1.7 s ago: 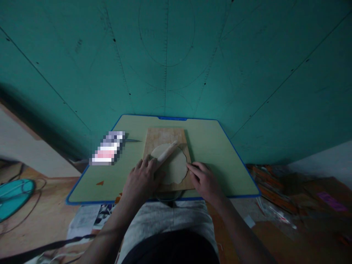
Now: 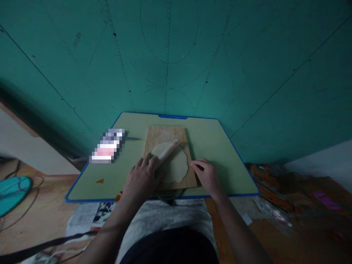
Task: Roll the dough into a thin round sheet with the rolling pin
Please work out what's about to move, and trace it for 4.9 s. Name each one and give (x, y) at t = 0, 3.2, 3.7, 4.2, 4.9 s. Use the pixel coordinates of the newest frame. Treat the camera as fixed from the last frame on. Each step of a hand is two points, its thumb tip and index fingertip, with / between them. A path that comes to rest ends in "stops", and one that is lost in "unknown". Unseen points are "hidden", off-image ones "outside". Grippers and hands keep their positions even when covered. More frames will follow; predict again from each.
wooden rolling pin: (162, 158) (163, 160) (162, 161) (160, 170) (160, 170)
left hand: (160, 170)/(157, 161) (167, 176)/(162, 159) (164, 172)/(163, 158) (204, 209)/(209, 202) (196, 204)/(193, 210)

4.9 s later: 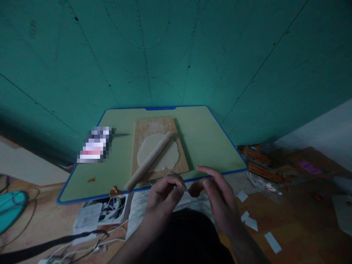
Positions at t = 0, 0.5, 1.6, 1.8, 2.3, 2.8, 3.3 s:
left hand: (184, 184)/(183, 190) (202, 180)/(201, 191) (259, 197)/(262, 205) (261, 199)/(265, 206) (263, 200)/(264, 208) (270, 199)/(267, 211) (269, 200)/(259, 202)
right hand: (204, 179)/(195, 169) (205, 193)/(203, 186) (268, 201)/(266, 200) (269, 202)/(268, 201) (272, 204)/(269, 205) (274, 203)/(272, 207) (271, 205)/(267, 201)

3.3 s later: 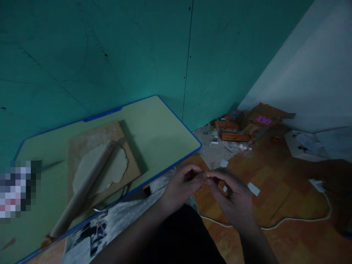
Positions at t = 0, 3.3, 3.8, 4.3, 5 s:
wooden rolling pin: (86, 187) (56, 169) (46, 174) stops
left hand: (209, 174)/(204, 179) (67, 188)/(65, 203) (62, 188)/(65, 198) (62, 187)/(65, 197) (59, 191)/(63, 197)

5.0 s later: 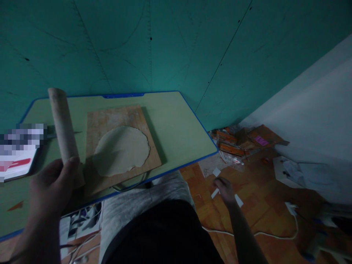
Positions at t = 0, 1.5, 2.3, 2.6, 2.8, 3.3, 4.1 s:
wooden rolling pin: (66, 139) hidden (74, 144) (70, 142) (71, 137) (105, 132) (108, 131)
right hand: (215, 180)/(216, 186) (218, 171)/(217, 183) (185, 160)/(181, 170) (170, 153)/(159, 151) (157, 150)/(148, 142) (152, 157)/(146, 145) (158, 157)/(156, 140)

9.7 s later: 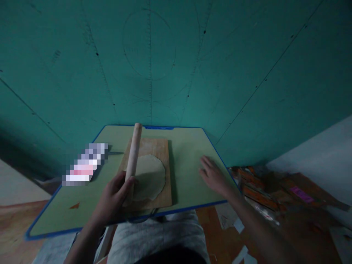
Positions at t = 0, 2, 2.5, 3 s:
right hand: (203, 169)/(201, 159) (251, 159)/(236, 162) (237, 168)/(238, 169) (235, 169)/(232, 170)

